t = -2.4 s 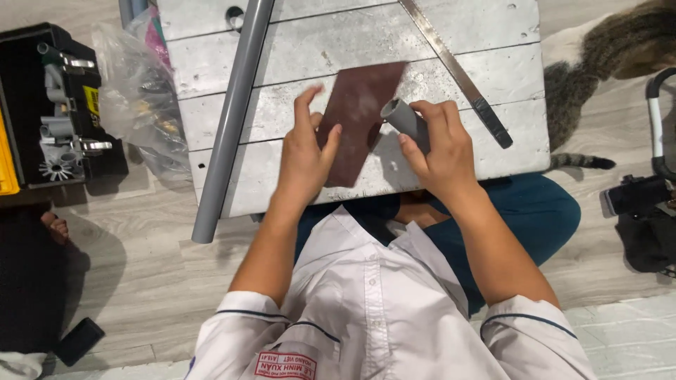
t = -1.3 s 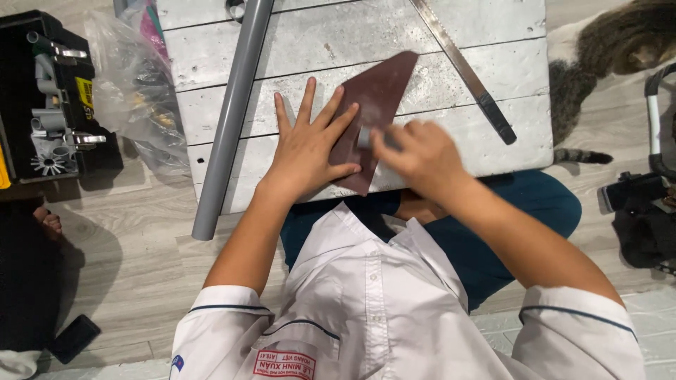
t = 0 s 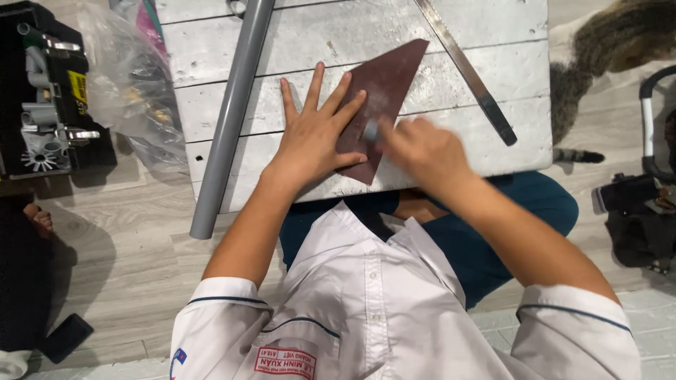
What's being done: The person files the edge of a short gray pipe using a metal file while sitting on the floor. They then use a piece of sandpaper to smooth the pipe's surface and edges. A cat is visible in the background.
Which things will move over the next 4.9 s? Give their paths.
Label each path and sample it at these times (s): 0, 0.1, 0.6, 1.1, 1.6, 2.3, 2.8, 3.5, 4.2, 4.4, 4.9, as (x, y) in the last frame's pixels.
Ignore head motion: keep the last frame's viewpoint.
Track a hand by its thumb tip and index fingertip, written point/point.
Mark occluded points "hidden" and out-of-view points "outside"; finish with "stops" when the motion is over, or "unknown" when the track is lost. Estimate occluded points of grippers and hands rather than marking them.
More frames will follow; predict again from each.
short gray pipe: (383, 135) (394, 113) (413, 128) (437, 150) (384, 138) (383, 140) (402, 98) (388, 129) (373, 142) (403, 95) (389, 111)
right hand: (386, 141)/(382, 116) (396, 122)/(397, 96) (415, 131)/(412, 110) (454, 132)/(410, 134) (384, 147)/(384, 126) (379, 151)/(391, 122) (401, 108)/(410, 88) (386, 143)/(389, 116) (371, 152)/(379, 125) (399, 106)/(411, 79) (392, 121)/(399, 105)

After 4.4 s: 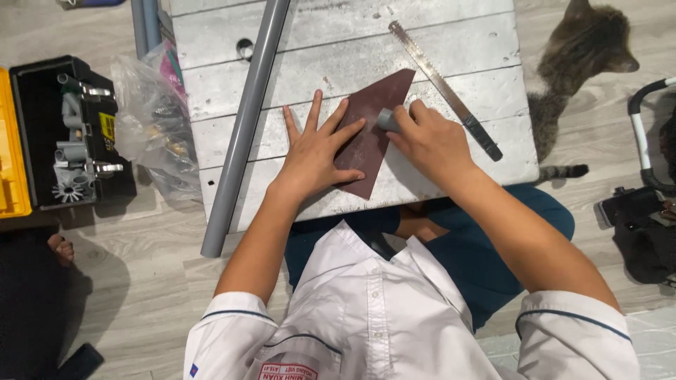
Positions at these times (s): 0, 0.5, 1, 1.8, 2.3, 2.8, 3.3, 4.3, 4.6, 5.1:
short gray pipe: (394, 122) (382, 137) (412, 169) (392, 134) (392, 124) (388, 119) (383, 127) (406, 129) (431, 125) (432, 122)
reddish-brown sandpaper sheet: (370, 127) (367, 129) (367, 122) (367, 120) (371, 124) (373, 128) (373, 124) (375, 128) (369, 131) (355, 120)
left hand: (361, 179)/(361, 124) (359, 179)/(360, 124) (381, 179)/(375, 129) (358, 174)/(347, 126) (359, 176)/(355, 125) (359, 177)/(353, 122) (359, 179)/(355, 124) (361, 180)/(356, 129) (368, 160)/(356, 121) (354, 130)/(350, 125)
right hand: (391, 132)/(400, 108) (385, 146)/(390, 131) (415, 163)/(406, 159) (397, 148)/(392, 123) (366, 142)/(382, 119) (366, 132)/(383, 116) (365, 132)/(380, 126) (377, 143)/(394, 123) (445, 103)/(430, 104) (457, 108)/(460, 100)

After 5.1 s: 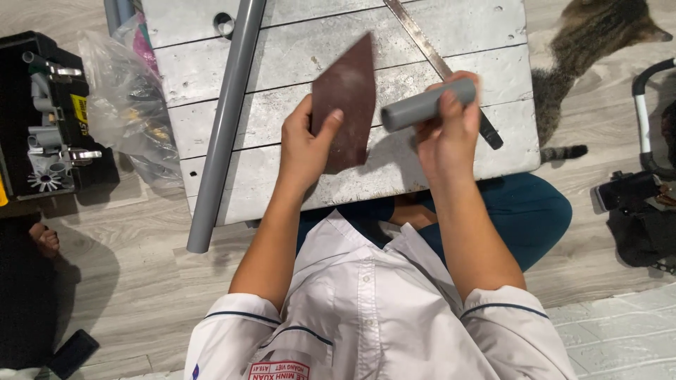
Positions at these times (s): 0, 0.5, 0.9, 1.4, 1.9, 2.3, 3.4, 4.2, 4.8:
short gray pipe: (427, 104) (377, 103) (360, 123) (361, 131) (359, 124) (385, 85) (360, 113) (468, 27) (425, 132)
reddish-brown sandpaper sheet: (345, 102) (329, 87) (325, 83) (327, 89) (321, 92) (317, 85) (322, 59) (339, 73) (314, 80)
left hand: (345, 114)/(341, 108) (313, 106)/(331, 96) (311, 111)/(318, 106) (303, 122)/(320, 118) (298, 127)/(320, 114) (311, 123)/(330, 141) (301, 108)/(329, 99) (317, 109)/(339, 113) (316, 111)/(322, 95)
right hand: (453, 90)/(457, 80) (365, 103)/(393, 87) (348, 123)/(376, 104) (345, 132)/(376, 115) (347, 121)/(379, 105) (367, 81)/(407, 74) (347, 110)/(378, 103) (500, 6)/(505, 18) (424, 145)/(426, 114)

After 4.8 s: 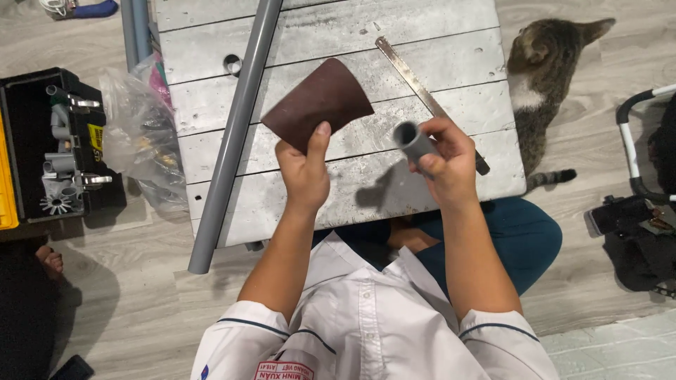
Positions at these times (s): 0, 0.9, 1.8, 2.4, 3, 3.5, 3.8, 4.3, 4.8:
short gray pipe: (419, 150) (390, 152) (448, 94) (416, 138) (415, 162) (437, 146) (417, 147) (403, 163) (407, 187)
reddish-brown sandpaper sheet: (318, 106) (342, 109) (360, 112) (364, 124) (370, 124) (346, 133) (322, 115) (330, 135) (353, 142)
left hand: (320, 132)/(325, 118) (371, 133)/(356, 120) (381, 138)/(371, 125) (380, 146)/(383, 144) (384, 164)/(378, 162) (348, 161)/(337, 172) (335, 143)/(298, 111) (336, 151)/(333, 141) (385, 183)/(372, 160)
right hand: (418, 162)/(420, 134) (392, 128)/(389, 135) (423, 92)/(460, 78) (402, 156)/(412, 120) (407, 168)/(405, 150) (441, 140)/(435, 129) (404, 164)/(415, 135) (393, 172)/(402, 150) (408, 177)/(397, 170)

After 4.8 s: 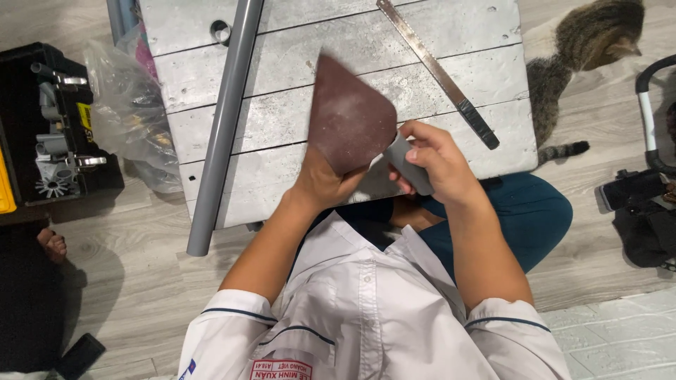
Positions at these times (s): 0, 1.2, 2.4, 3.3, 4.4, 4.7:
short gray pipe: (409, 165) (424, 167) (393, 139) (387, 158) (470, 94) (454, 110)
reddish-brown sandpaper sheet: (349, 116) (364, 124) (338, 117) (314, 116) (340, 115) (361, 124)
left hand: (385, 161)/(370, 136) (391, 169)/(375, 144) (386, 126)/(372, 127) (370, 136)/(342, 124) (354, 130)/(354, 125) (382, 134)/(377, 131)
right hand: (409, 154)/(397, 146) (415, 163)/(409, 149) (374, 139)/(394, 123) (393, 147)/(367, 150) (493, 85)/(457, 83) (456, 111)/(446, 102)

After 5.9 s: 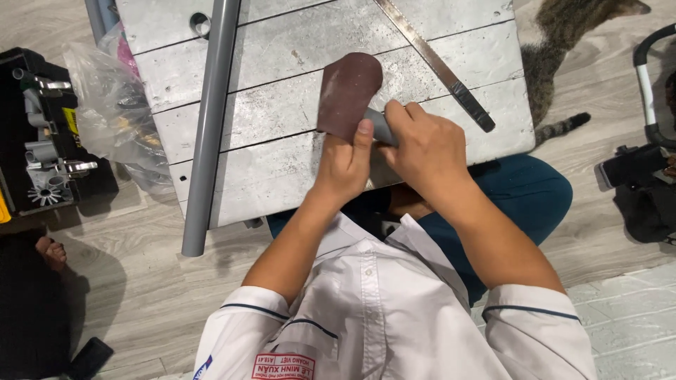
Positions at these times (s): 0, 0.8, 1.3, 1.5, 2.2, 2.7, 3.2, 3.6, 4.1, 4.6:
short gray pipe: (384, 129) (375, 124) (402, 118) (401, 116) (416, 82) (366, 132) (380, 148) (380, 153) (380, 133) (371, 141)
reddish-brown sandpaper sheet: (349, 95) (335, 93) (359, 91) (352, 87) (352, 105) (337, 86) (335, 87) (346, 91) (342, 82) (326, 83)
left hand: (369, 126)/(371, 103) (343, 124)/(350, 93) (371, 132)/(393, 131) (366, 122)/(380, 97) (360, 144)/(367, 119) (326, 113)/(354, 105) (316, 114)/(342, 90) (330, 120)/(355, 92) (343, 120)/(367, 97) (319, 107)/(339, 73)
right hand: (384, 146)/(396, 123) (363, 142)/(376, 110) (386, 133)/(401, 105) (383, 128)/(401, 102) (399, 92)/(422, 70) (360, 143)/(372, 120) (358, 174)/(382, 127) (390, 149)/(377, 140) (379, 143)/(383, 122) (365, 158)/(372, 141)

